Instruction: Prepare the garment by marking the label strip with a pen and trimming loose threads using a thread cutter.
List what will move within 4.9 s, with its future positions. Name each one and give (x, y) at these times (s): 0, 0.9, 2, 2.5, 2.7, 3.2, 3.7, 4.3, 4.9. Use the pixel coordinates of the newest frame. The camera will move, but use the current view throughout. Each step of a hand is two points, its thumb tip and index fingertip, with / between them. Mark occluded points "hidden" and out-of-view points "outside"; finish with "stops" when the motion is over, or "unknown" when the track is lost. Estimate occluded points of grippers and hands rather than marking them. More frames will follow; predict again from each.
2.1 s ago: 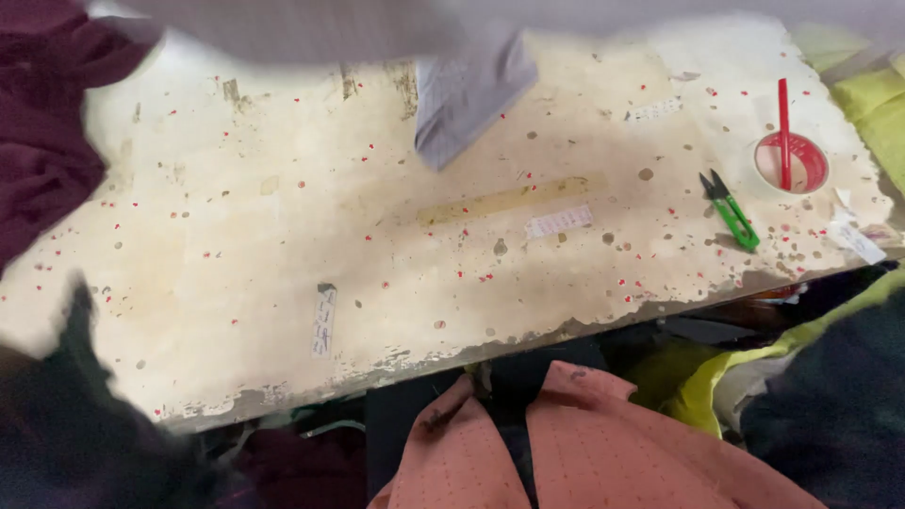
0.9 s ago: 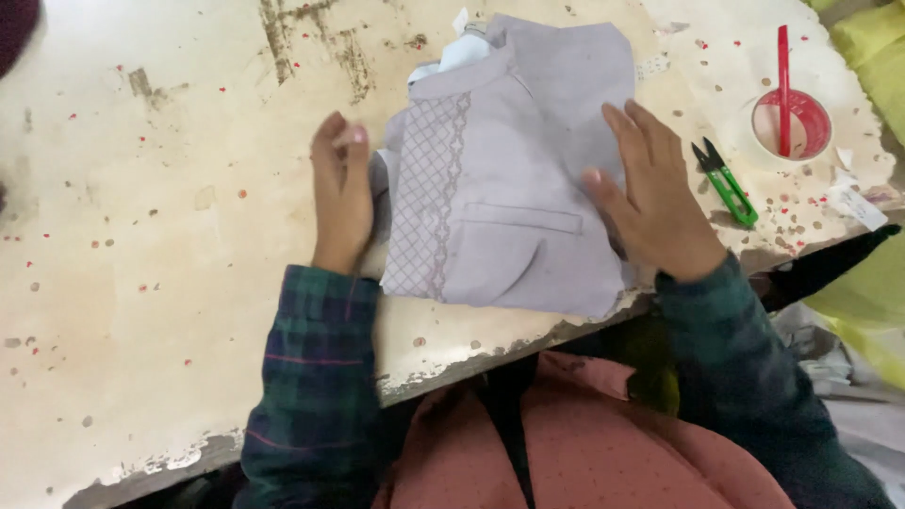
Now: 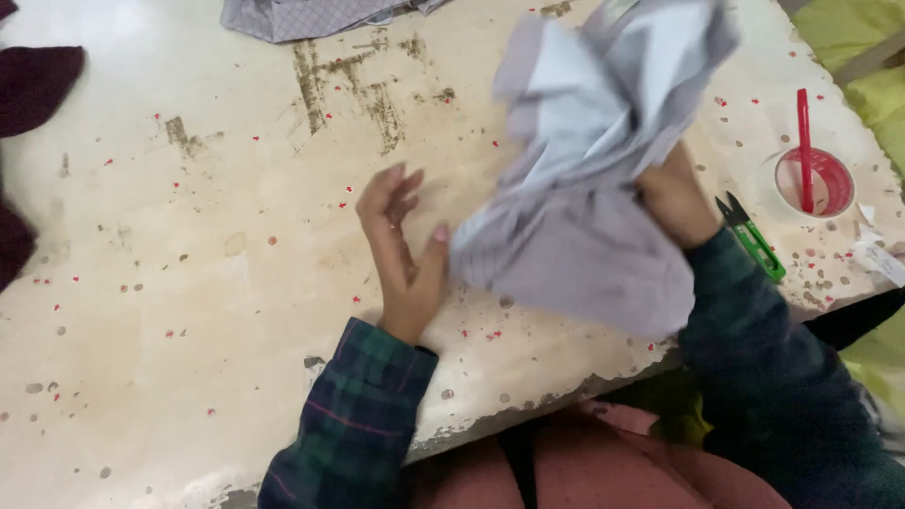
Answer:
lavender embroidered shirt: (594, 184) (633, 46) stops
lavender embroidered shirt with pale lining: (325, 14) (325, 14) (403, 244) (560, 333) (559, 329) (563, 367) (367, 186) (407, 267) (415, 278)
left hand: (443, 229)/(401, 172) (372, 185)/(341, 165) (162, 246)/(142, 239) (384, 399)/(396, 373) (440, 403)/(496, 381) (267, 452)/(285, 413) outside (277, 384)/(270, 405) (254, 385)/(267, 386)
right hand: (610, 158)/(628, 97) outside (548, 278)/(569, 274) (606, 264)/(565, 235) (524, 349)/(474, 336) (774, 293)/(766, 239) (745, 174)/(775, 161) (632, 241)/(639, 251) (641, 230)/(651, 246)

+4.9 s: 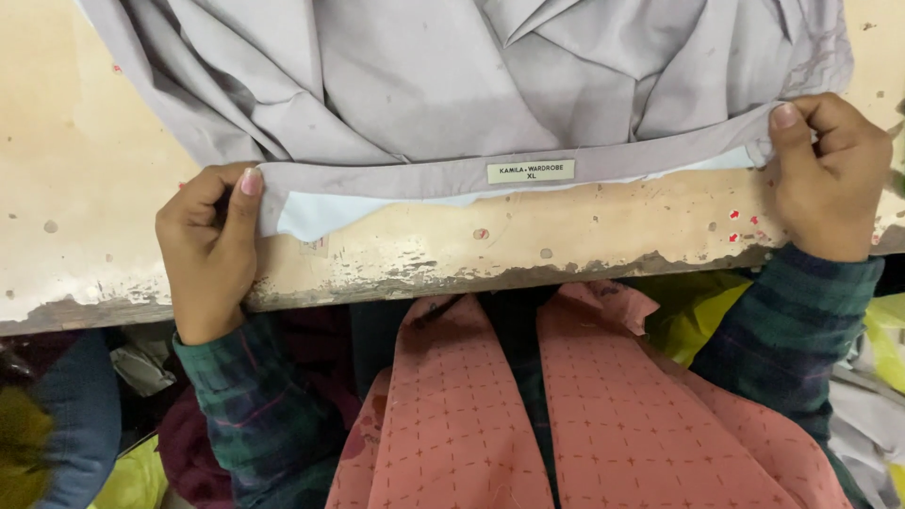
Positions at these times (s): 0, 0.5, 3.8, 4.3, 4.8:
lavender embroidered shirt with pale lining: (481, 85) (487, 87) (327, 156) (390, 81) (445, 15)
left hand: (251, 172)/(266, 180) (253, 168)/(263, 169) outside unknown
right hand: (780, 102)/(774, 129) (782, 95)/(777, 125) (664, 119)/(674, 97) unknown

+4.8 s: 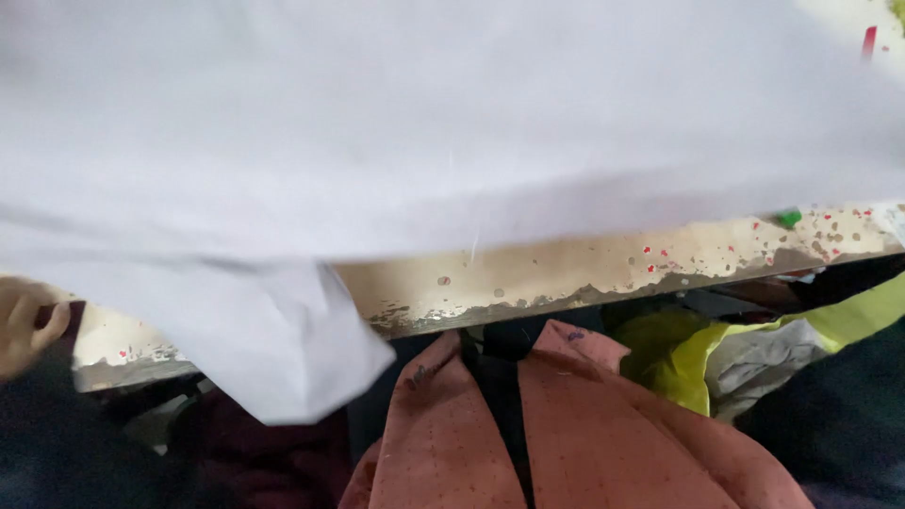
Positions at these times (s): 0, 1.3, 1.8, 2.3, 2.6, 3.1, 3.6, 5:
lavender embroidered shirt with pale lining: (424, 141) (442, 186) (444, 167) (447, 166) (447, 156) (444, 163) (460, 156) (478, 150)
left hand: (71, 299)/(62, 294) (203, 217)/(189, 190) (281, 236)/(236, 197) (340, 229)/(291, 172) (277, 163)/(257, 123) (243, 224)/(258, 243) (246, 238)/(226, 262) (271, 214)/(192, 176)
right hand: (857, 232)/(828, 212) (648, 192)/(653, 144) (647, 150)/(651, 104) (601, 187)/(602, 123) (613, 128)/(614, 74) (639, 126)/(635, 76) (627, 134)/(632, 82) (650, 120)/(650, 69)

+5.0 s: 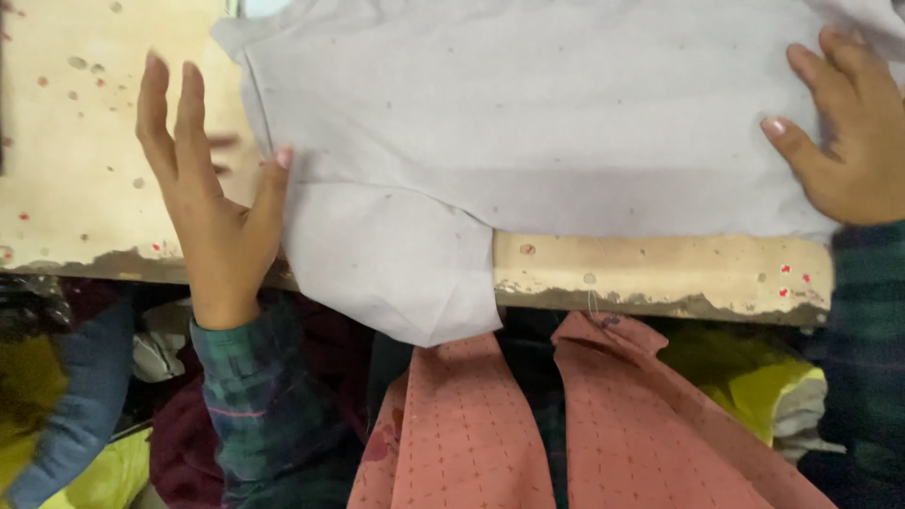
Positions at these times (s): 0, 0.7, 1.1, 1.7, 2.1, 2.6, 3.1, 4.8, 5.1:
lavender embroidered shirt with pale lining: (544, 113) (559, 119) (559, 119) (557, 158) (553, 161) (565, 144) (612, 182) (560, 99) (532, 83)
left hand: (284, 140)/(188, 70) (381, 203)/(297, 103) outside (355, 215)/(364, 192) (324, 187)/(337, 177) (279, 161)/(295, 157) (249, 100)/(239, 178) outside (353, 97)/outside
right hand: (773, 120)/(799, 52) (776, 196)/(802, 112) (775, 219)/(800, 135) (750, 128)/(724, 73) (560, 107)/(575, 84) outside outside unknown

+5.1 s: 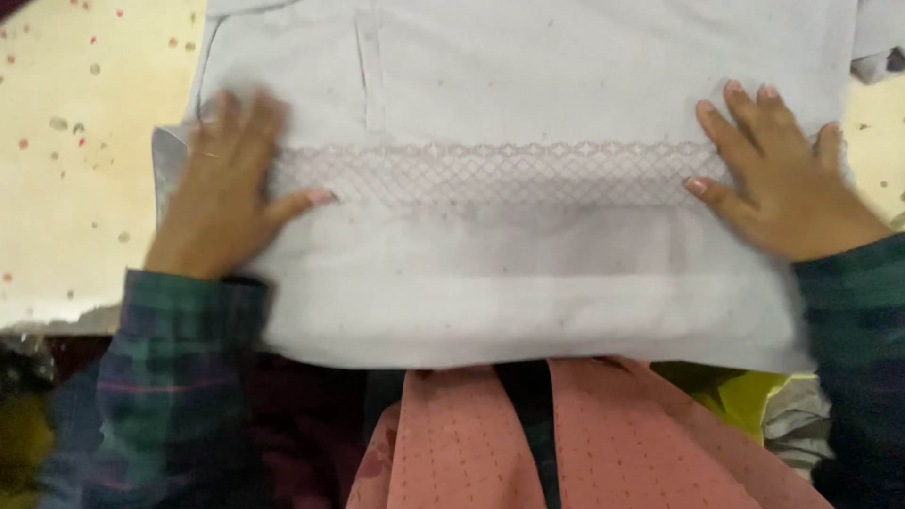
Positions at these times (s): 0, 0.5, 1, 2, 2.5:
lavender embroidered shirt with pale lining: (509, 170) (497, 158) (485, 159) (517, 177) (533, 204)
left hand: (331, 194)/(289, 96) (331, 251)/(284, 217) (334, 251)/(284, 213) (332, 233)/(297, 196) (308, 247)/(293, 243)
right hand: (698, 180)/(708, 106) (342, 200)/(292, 183) (330, 180)/(290, 178) (698, 208)/(652, 172) (830, 226)/(794, 184)

